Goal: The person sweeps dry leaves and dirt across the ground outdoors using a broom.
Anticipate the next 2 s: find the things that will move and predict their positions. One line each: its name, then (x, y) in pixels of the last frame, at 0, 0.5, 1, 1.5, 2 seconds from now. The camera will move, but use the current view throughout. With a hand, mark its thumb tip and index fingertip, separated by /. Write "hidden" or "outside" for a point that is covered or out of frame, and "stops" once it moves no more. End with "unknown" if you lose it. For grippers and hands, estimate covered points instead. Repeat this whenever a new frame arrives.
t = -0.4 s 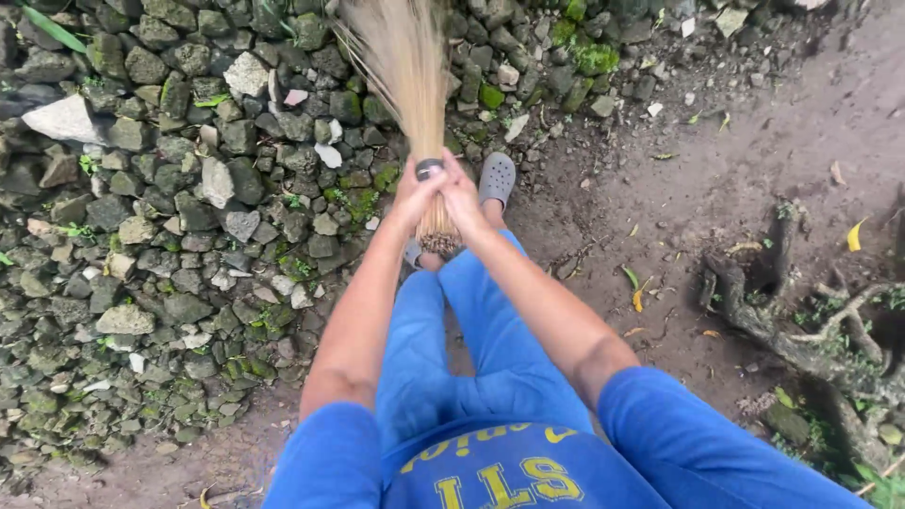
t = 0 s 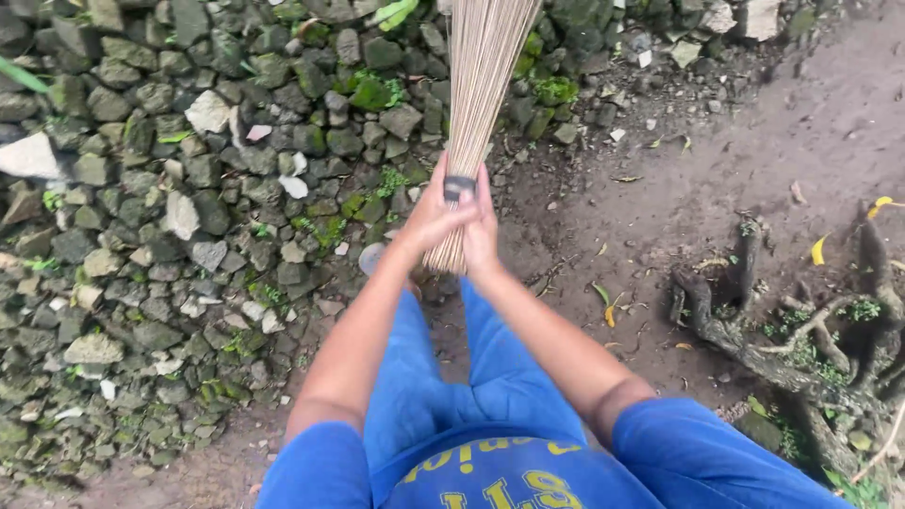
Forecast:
stick broom: (472, 124) (550, 123) (433, 129) (422, 108) (406, 119)
left hand: (477, 210)/(443, 150) (544, 199)/(511, 149) (473, 197)/(432, 159) (457, 168)/(433, 154) (433, 185)/(405, 157)
right hand: (467, 195)/(481, 164) (539, 184)/(526, 173) (462, 159)/(441, 170) (443, 165)/(431, 175) (428, 189)/(416, 192)

